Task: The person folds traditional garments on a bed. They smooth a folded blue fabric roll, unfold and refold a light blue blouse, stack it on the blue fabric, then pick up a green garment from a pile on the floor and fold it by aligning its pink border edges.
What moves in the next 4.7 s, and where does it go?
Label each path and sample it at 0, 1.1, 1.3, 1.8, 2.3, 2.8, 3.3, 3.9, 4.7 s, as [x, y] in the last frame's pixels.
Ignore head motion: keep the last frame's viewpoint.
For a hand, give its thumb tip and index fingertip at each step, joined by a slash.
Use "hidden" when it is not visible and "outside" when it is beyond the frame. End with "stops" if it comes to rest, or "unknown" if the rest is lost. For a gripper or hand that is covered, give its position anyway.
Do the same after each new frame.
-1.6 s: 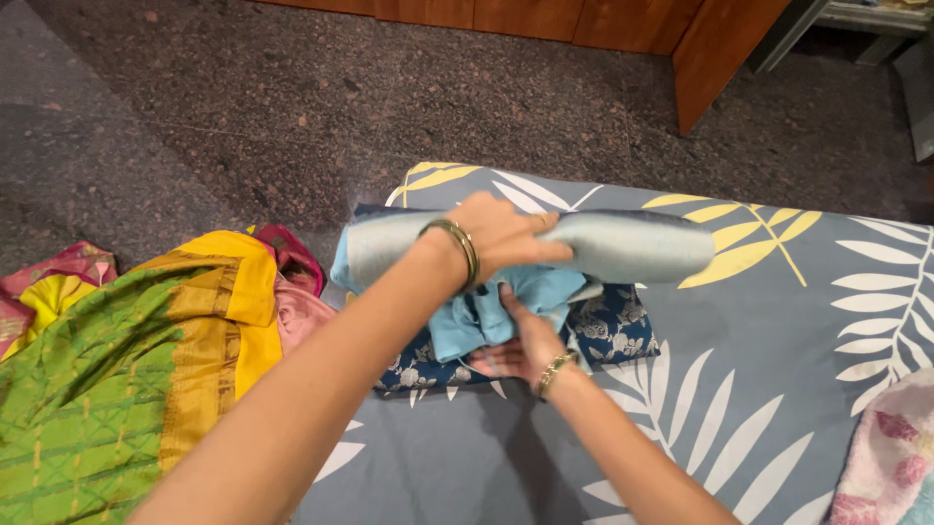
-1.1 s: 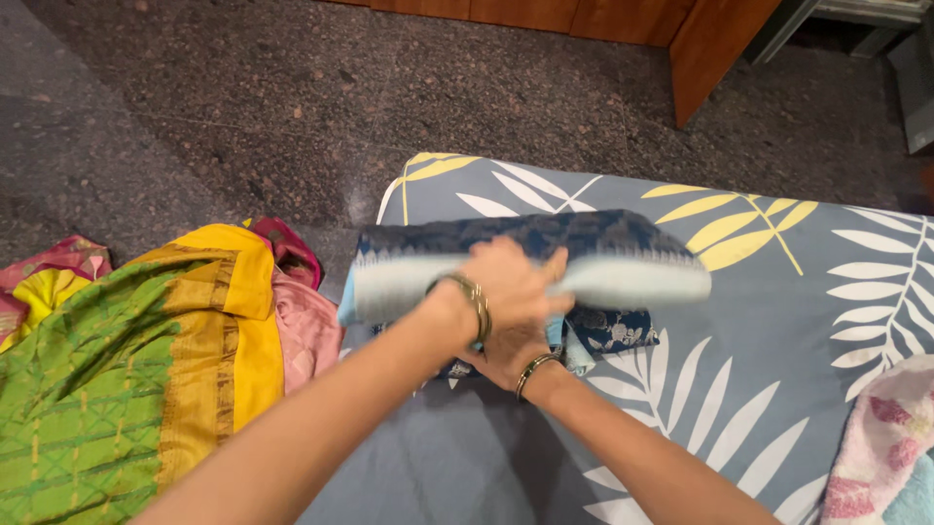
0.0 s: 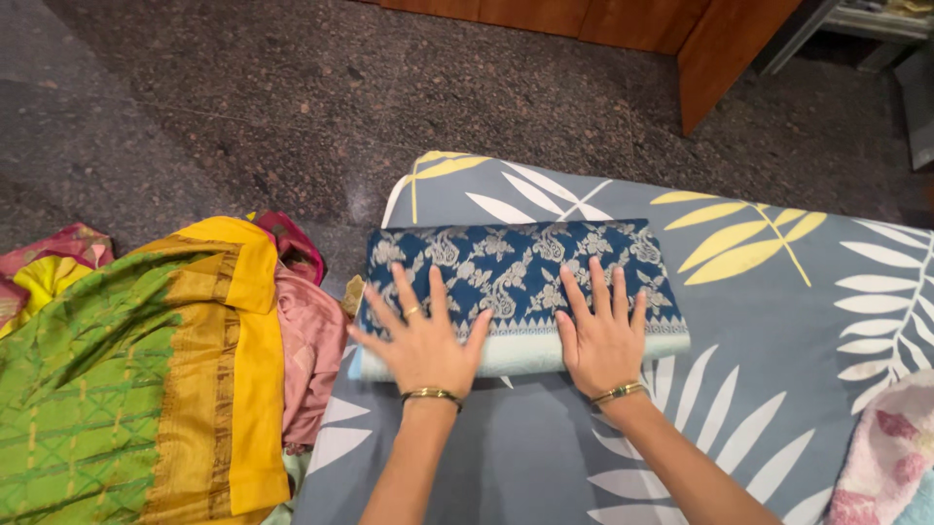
dark blue floral saree with pale border: [518, 296] [511, 313] [527, 314] [513, 269] outside hidden hidden hidden hidden
left hand: [493, 313]/[437, 268] [437, 402]/[418, 378] [446, 399]/[424, 374] [458, 351]/[426, 331] outside unknown
right hand: [558, 312]/[564, 266] [639, 318]/[614, 307] [656, 331]/[625, 315] [560, 231]/[553, 223] outside/[6, 349] outside unknown

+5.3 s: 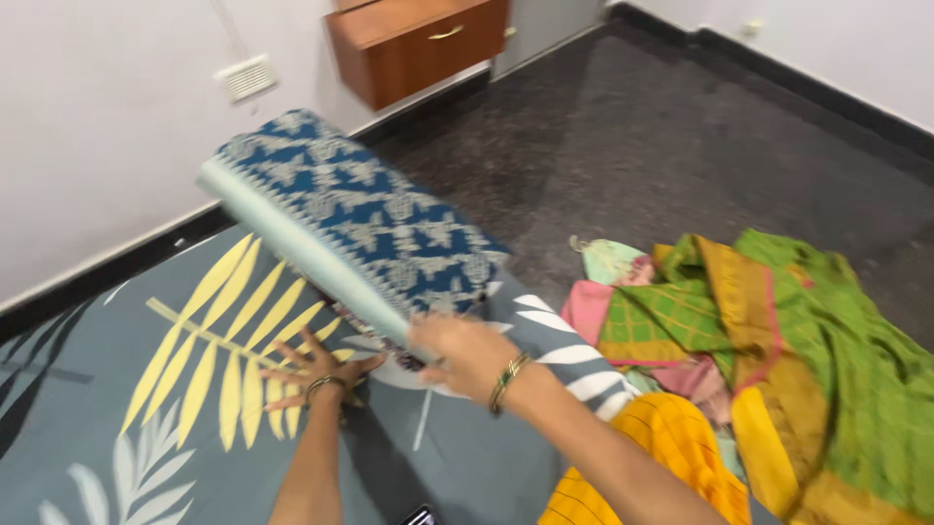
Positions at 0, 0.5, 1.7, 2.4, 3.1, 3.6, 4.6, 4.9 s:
dark blue floral saree with pale border: [355, 226] [450, 275] hidden hidden hidden hidden hidden hidden
green saree with yellow and pink border: [788, 350] [788, 350] [889, 416] [918, 411] outside outside outside outside
left hand: [386, 357]/[300, 327] [682, 424]/[677, 390] [798, 504]/[818, 467] [826, 431]/[829, 464] outside/[908, 484] outside [858, 501]/[891, 447] outside

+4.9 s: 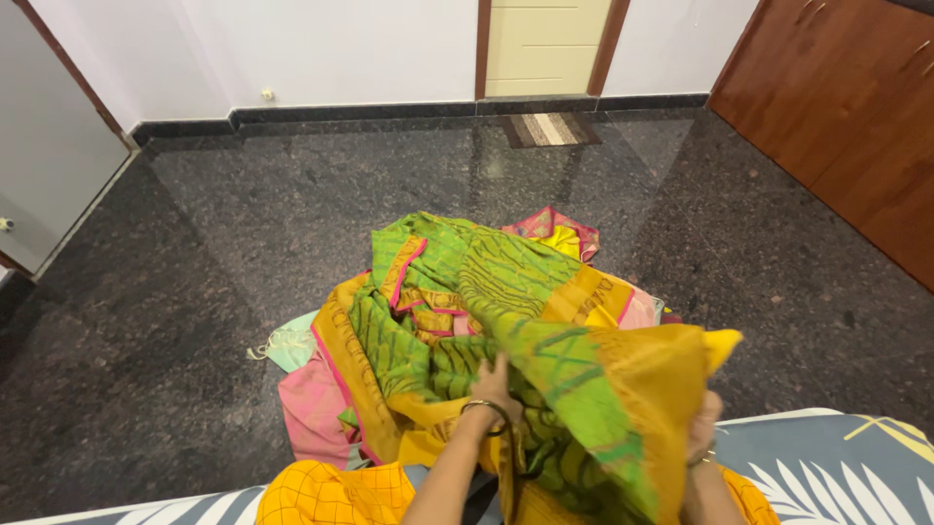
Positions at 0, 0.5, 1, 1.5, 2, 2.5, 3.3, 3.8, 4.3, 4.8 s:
green saree with yellow and pink border: [511, 357] [539, 358] [515, 272] [481, 347] [478, 355] [476, 363] [436, 350] [459, 277] [527, 276] [533, 305]
left hand: [523, 418]/[501, 345] [533, 388]/[526, 355] [448, 169]/[469, 159] [403, 305]/[426, 289] [402, 354]/[426, 312] [464, 446]/[453, 419] [284, 336]/[276, 304] [311, 187]/[299, 165] [353, 200]/[355, 174] [382, 181]/[391, 173]
right hand: [686, 377]/[647, 339] [792, 397]/[757, 367] [638, 387]/[653, 388] [545, 308]/[572, 281] [500, 241]/[485, 197] [592, 453]/[574, 414] [487, 410]/[497, 386] [681, 171]/[667, 128] [814, 166]/[801, 141] [781, 225]/[764, 199]

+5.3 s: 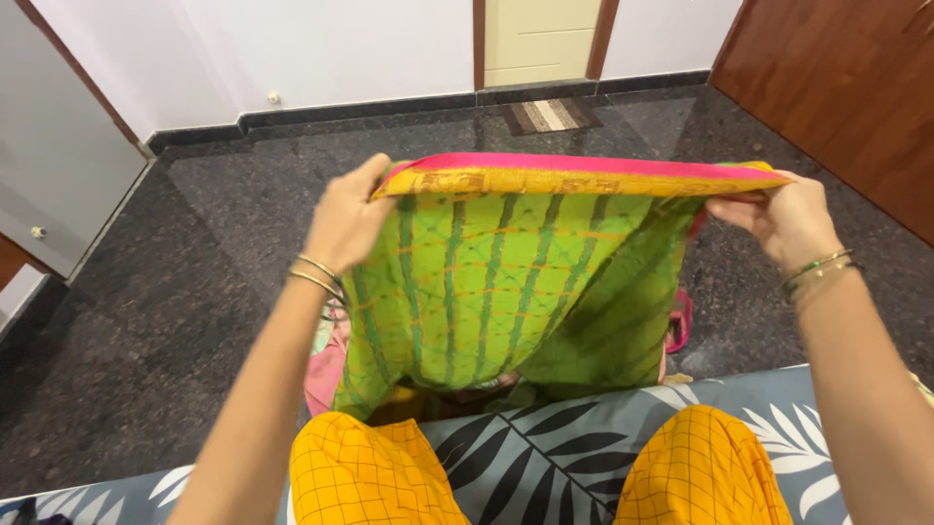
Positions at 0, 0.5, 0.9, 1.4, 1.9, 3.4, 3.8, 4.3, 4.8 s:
green saree with yellow and pink border: [511, 277] [493, 316] [501, 320] [497, 328] [523, 313] [507, 313] [507, 320] [512, 300] [525, 320]
left hand: [398, 190]/[385, 181] [524, 278]/[521, 263] [480, 317]/[468, 301] [369, 237]/[382, 229] [418, 257]/[410, 273] [390, 255]/[392, 230] [450, 311]/[442, 316] [532, 326]/[515, 326] [437, 312]/[436, 300]
right hand: [758, 167]/[733, 164] [533, 282]/[532, 255] [630, 257]/[624, 254] [631, 348]/[628, 310] [698, 265]/[709, 240] [724, 322]/[711, 317] [684, 325]/[703, 306] [546, 329]/[540, 317] [670, 309]/[649, 316]

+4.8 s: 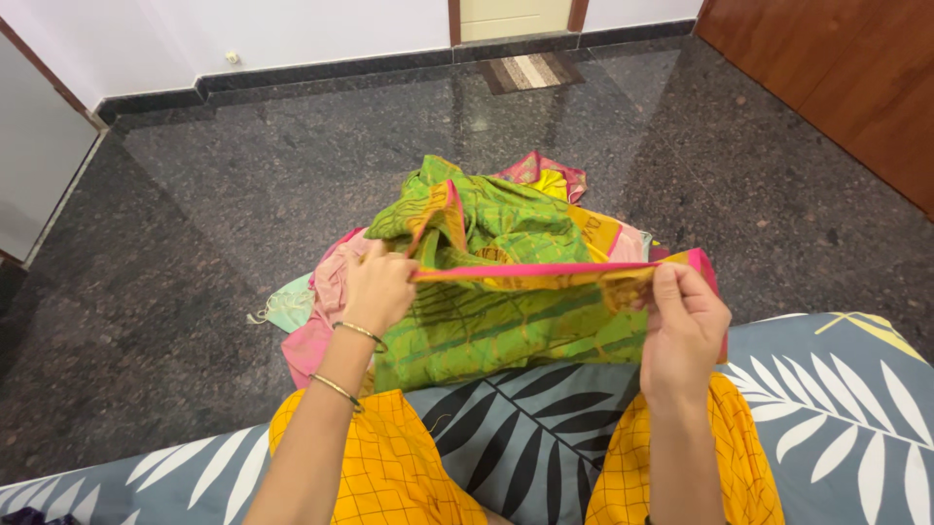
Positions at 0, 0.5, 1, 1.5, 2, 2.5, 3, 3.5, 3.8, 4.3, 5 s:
green saree with yellow and pink border: [511, 284] [506, 272] [492, 267] [480, 262] [491, 267] [496, 247] [546, 219] [504, 273] [497, 270] [468, 267] [489, 273]
left hand: [419, 280]/[418, 268] [395, 195]/[387, 166] [487, 299]/[476, 295] [508, 332]/[507, 315] [472, 316]/[480, 298] [342, 111]/[362, 86] [312, 163]/[328, 136] [450, 236]/[430, 230] [484, 241]/[484, 216] [509, 286]/[516, 276] [531, 330]/[551, 307]
right hand: [661, 267]/[640, 275] [701, 267]/[685, 257] [549, 322]/[577, 262] [574, 318]/[561, 301] [638, 316]/[631, 305] [663, 280]/[652, 271] [794, 92]/[795, 86] [513, 262]/[539, 210] [538, 238]/[534, 221] [568, 274]/[564, 293] [662, 298]/[652, 304]

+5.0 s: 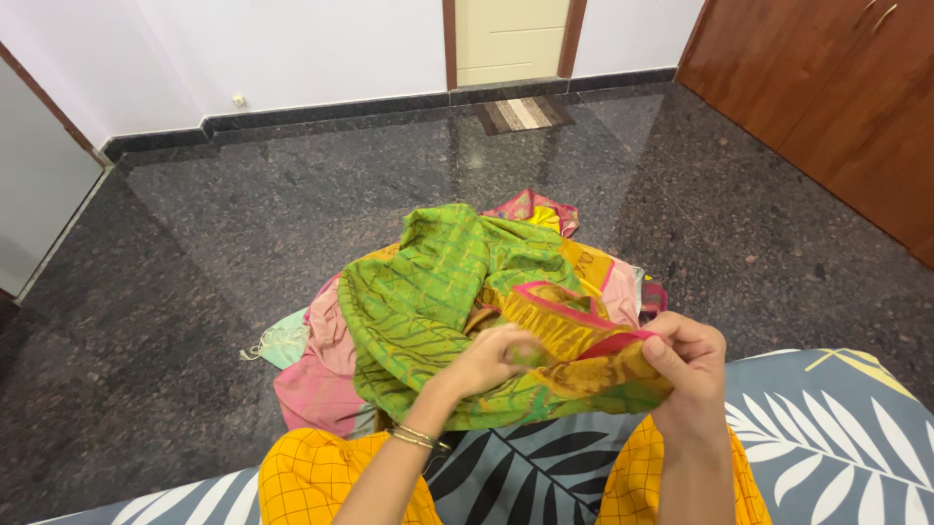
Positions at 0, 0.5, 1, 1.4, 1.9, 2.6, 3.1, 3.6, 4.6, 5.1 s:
green saree with yellow and pink border: [482, 314] [470, 307] [490, 324] [507, 294] [471, 290] [495, 313] [497, 303] [473, 301] [509, 312] [479, 294]
left hand: [523, 370]/[543, 346] [566, 337]/[570, 327] [446, 242]/[461, 246] [442, 237]/[439, 221] [543, 306]/[540, 302] [489, 324]/[496, 313] [482, 320]/[491, 282] [556, 329]/[566, 345] [436, 228]/[443, 216] [575, 329]/[563, 326]
right hand: [647, 340]/[638, 346] [608, 339]/[614, 334] [615, 343]/[622, 323] [678, 306]/[705, 300] [554, 314]/[549, 299] [648, 313]/[632, 317] [656, 312]/[639, 318] [586, 331]/[584, 338] [676, 305]/[674, 300] [547, 343]/[558, 304]

